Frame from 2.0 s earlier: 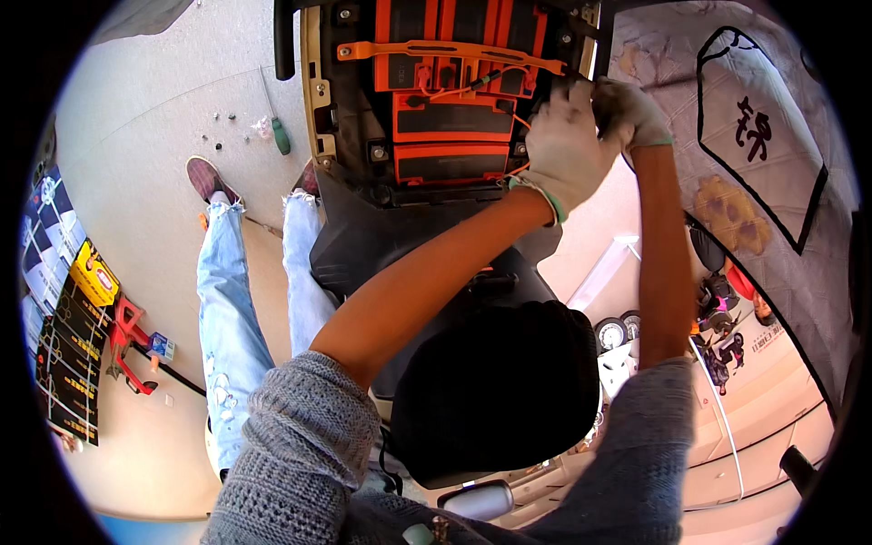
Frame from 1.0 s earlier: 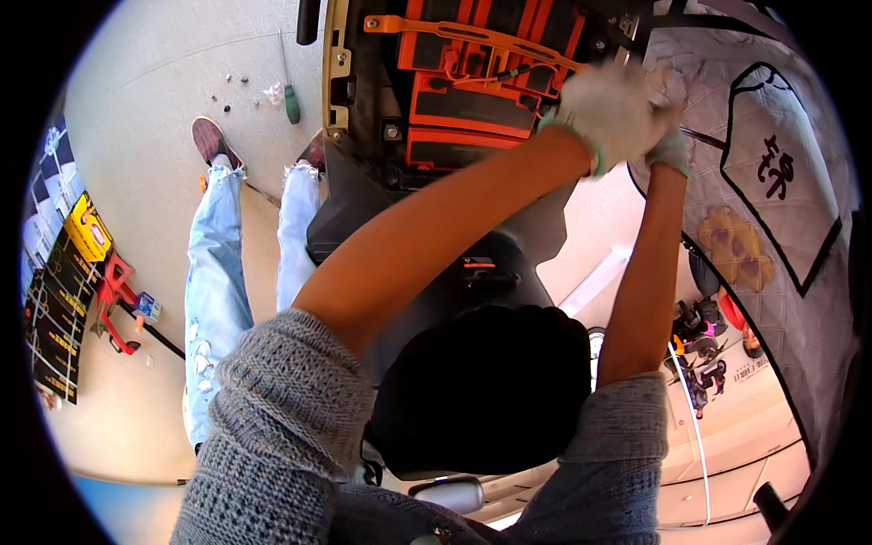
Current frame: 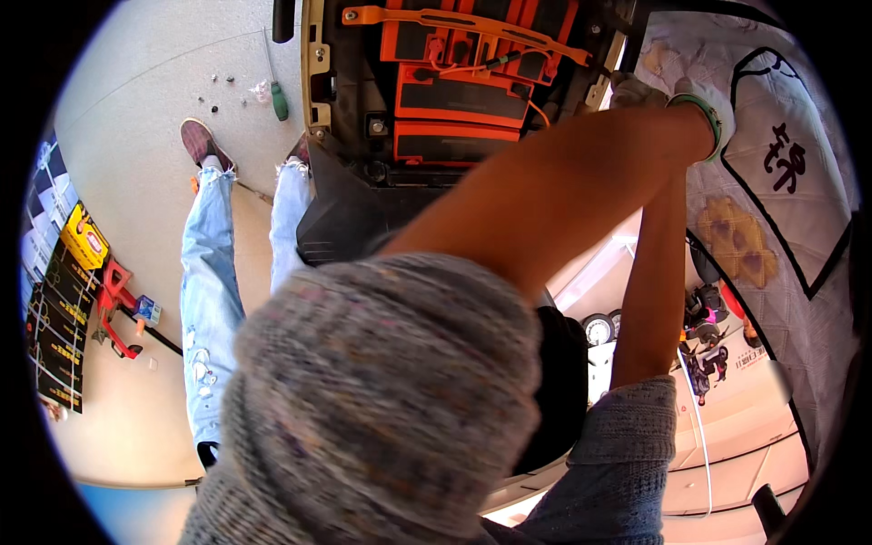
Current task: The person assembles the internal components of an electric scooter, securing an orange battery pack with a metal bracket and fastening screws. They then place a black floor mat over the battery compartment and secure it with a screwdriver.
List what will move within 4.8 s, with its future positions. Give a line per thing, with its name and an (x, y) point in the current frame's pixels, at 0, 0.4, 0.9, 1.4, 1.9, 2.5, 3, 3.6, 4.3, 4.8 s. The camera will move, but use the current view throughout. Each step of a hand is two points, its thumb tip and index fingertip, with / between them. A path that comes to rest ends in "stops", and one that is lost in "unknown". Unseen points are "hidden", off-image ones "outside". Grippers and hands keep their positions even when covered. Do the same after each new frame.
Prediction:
Y-shaped metal socket wrench: (613, 76) (652, 98) (661, 111) (432, 165) (271, 33) (249, 21) stops
orange cross-shaped bracket: (193, 185) (193, 185) (193, 185) (193, 185) (193, 185) (186, 213) (125, 180) (125, 163) (160, 333) (277, 348)
small silver bolt: (244, 102) (244, 102) (244, 102) (244, 102) (244, 102) (244, 102) (223, 132) (184, 205) hidden hidden
left hand: (704, 135)/(705, 119) (644, 157)/(633, 127) (624, 139)/(619, 131) (291, 200)/(294, 172) (192, 206)/(191, 203) (189, 210)/(184, 210) (115, 200)/(120, 203) (107, 156)/(116, 163) (100, 250)/(112, 259) (224, 314)/(222, 260)
right hand: (626, 92)/(628, 87) (631, 79)/(619, 75) (635, 86)/(646, 96) (405, 125)/(406, 139) (277, 27)/(277, 19) (223, 75)/(225, 68) (258, 100)/(263, 93) (199, 184)/(192, 192) (210, 296)/(220, 286) (356, 349)/(325, 349)

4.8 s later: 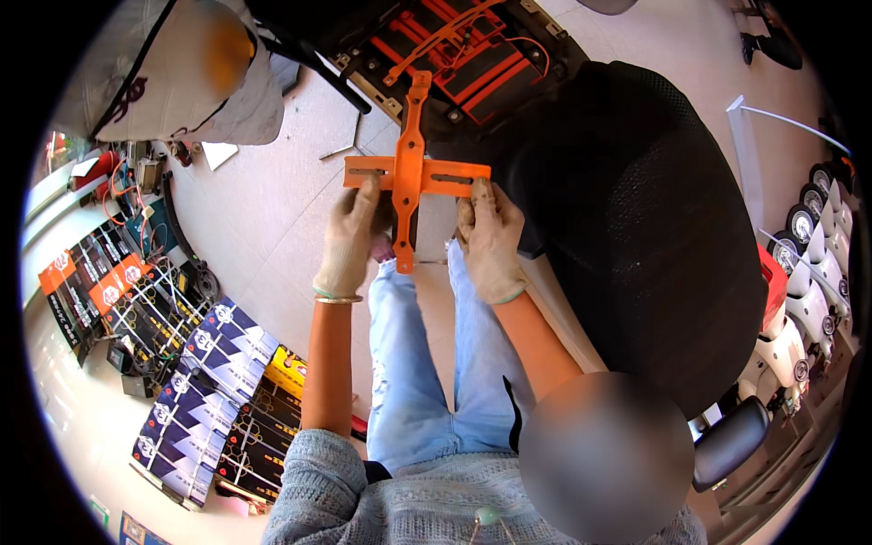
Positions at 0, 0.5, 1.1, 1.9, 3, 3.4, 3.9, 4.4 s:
orange cross-shaped bracket: (410, 174) (439, 87) (486, 84) (496, 77) (493, 85) (500, 87) stops
left hand: (377, 179)/(379, 181) (423, 98)/(416, 99) (472, 88)/(467, 90) (490, 102)/(472, 87) (481, 105)/(471, 94) (485, 106)/(476, 95) (510, 105)/(478, 95) (490, 105)/(477, 91)
right hand: (478, 177)/(462, 196) (742, 226)/(737, 204) (738, 254)/(739, 235) (743, 269)/(746, 247) (525, 76)/(517, 63) (535, 80)/(528, 67) stops

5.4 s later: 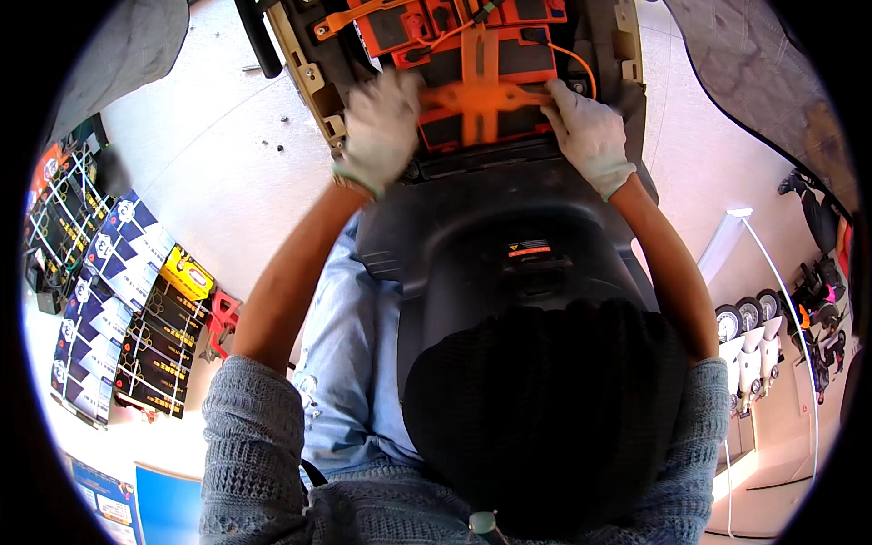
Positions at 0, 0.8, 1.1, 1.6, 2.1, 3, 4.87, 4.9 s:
orange cross-shaped bracket: (480, 97) (527, 39) (491, 59) (489, 99) (486, 109) (500, 122) (490, 116) (490, 116)
left hand: (406, 89)/(403, 67) (454, 15)/outside (443, 76)/(435, 57) (450, 107)/(452, 87) (445, 118)/(453, 98) (530, 186)/(480, 113) (198, 244)/(209, 233) (195, 243)/(206, 234)
right hand: (542, 105)/(550, 92) (551, 85)/(526, 114) (551, 114)/(553, 132) (625, 70)/(620, 70) (592, 84)/(587, 74) (578, 104)/(583, 101) (302, 104)/(313, 99) (305, 100)/(316, 95)

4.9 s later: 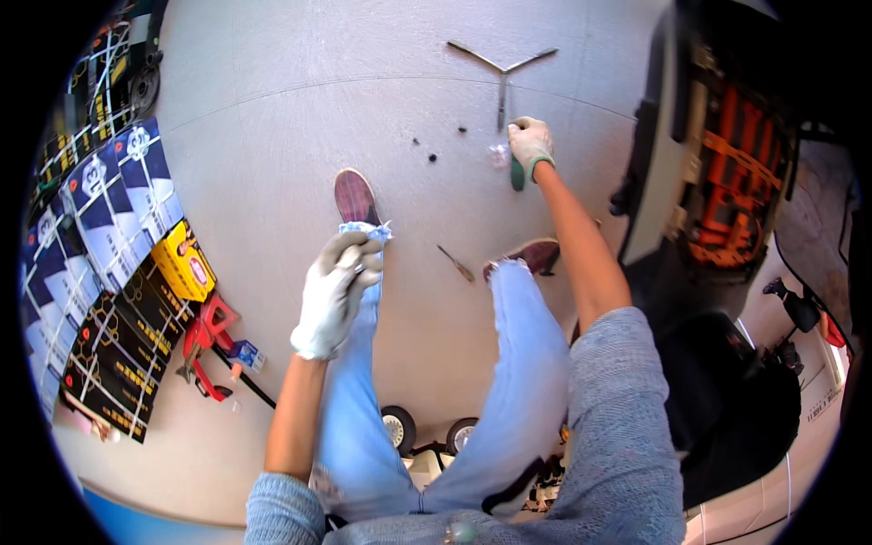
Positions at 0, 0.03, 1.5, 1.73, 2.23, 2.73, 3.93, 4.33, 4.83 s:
Y-shaped metal socket wrench: (503, 72) (503, 72) hidden hidden (816, 388) (800, 356) (771, 305) stops
small silver bolt: (357, 268) (340, 262) (753, 540) (804, 416) (785, 302) hidden hidden hidden hidden

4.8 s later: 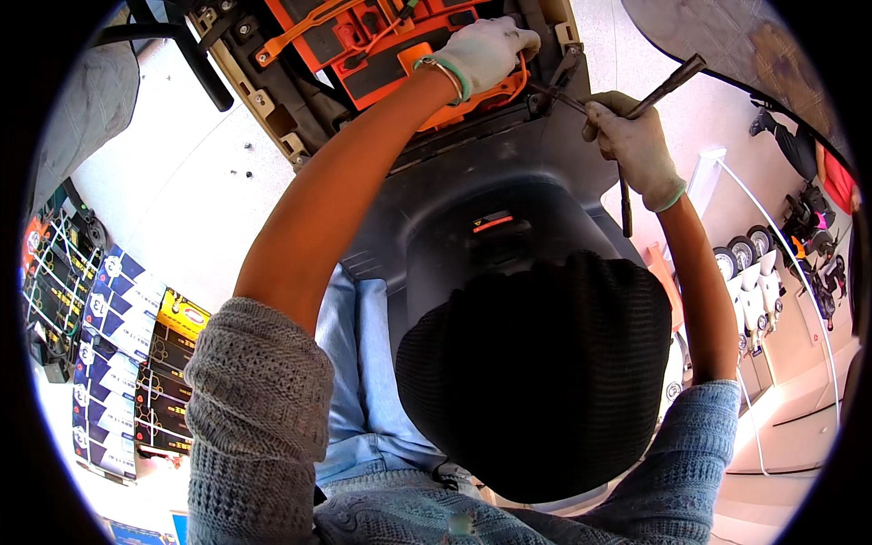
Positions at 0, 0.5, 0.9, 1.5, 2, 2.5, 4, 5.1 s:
Y-shaped metal socket wrench: (616, 120) (601, 103) (600, 134) (575, 110) (605, 110) (593, 113) (621, 131) (619, 115)
orange cross-shaped bracket: (450, 109) (443, 104) (430, 112) (442, 109) stops
left hand: (511, 45)/(528, 47) (507, 54)/(526, 49) (494, 89)/(506, 76) (563, 118)/(564, 98) (556, 106)/(566, 84) (557, 113)/(565, 84) (567, 109)/(577, 97) (574, 105)/(575, 94)
right hand: (591, 103)/(582, 106) (578, 96)/(581, 99) (580, 119)/(579, 105) (571, 110)/(567, 104) (568, 98)/(569, 112) (589, 112)/(584, 103) (615, 138)/(601, 107) (606, 112)/(622, 117)

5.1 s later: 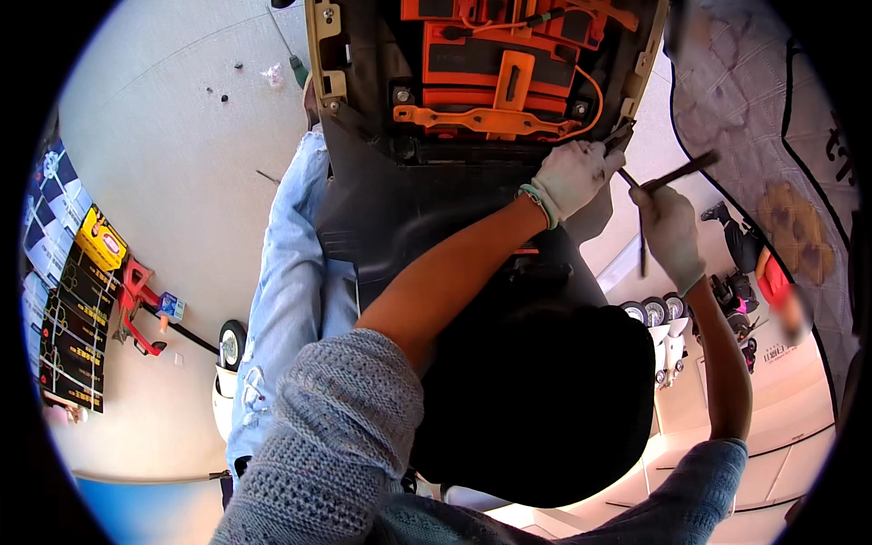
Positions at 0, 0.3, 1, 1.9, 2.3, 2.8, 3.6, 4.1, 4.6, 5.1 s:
Y-shaped metal socket wrench: (640, 192) (634, 203) (644, 190) (642, 189) (618, 202) (633, 185) (640, 185) (665, 204) (590, 36) (579, 23)
left hand: (604, 166)/(608, 158) (609, 170)/(601, 158) (607, 162)/(612, 153) (611, 177)/(613, 169) (599, 182)/(607, 178) (603, 173)/(607, 163) (601, 159)/(606, 153) (488, 173)/(496, 157) (408, 125)/(417, 124) (366, 132)/(384, 131)
right hand: (636, 189)/(644, 196) (635, 196)/(633, 210) (640, 198)/(658, 184) (642, 181)/(639, 206) (629, 200)/(631, 216) (626, 196)/(625, 188) (637, 176)/(628, 198) (673, 188)/(643, 205) (622, 96)/(614, 97) (596, 27)/(605, 23)

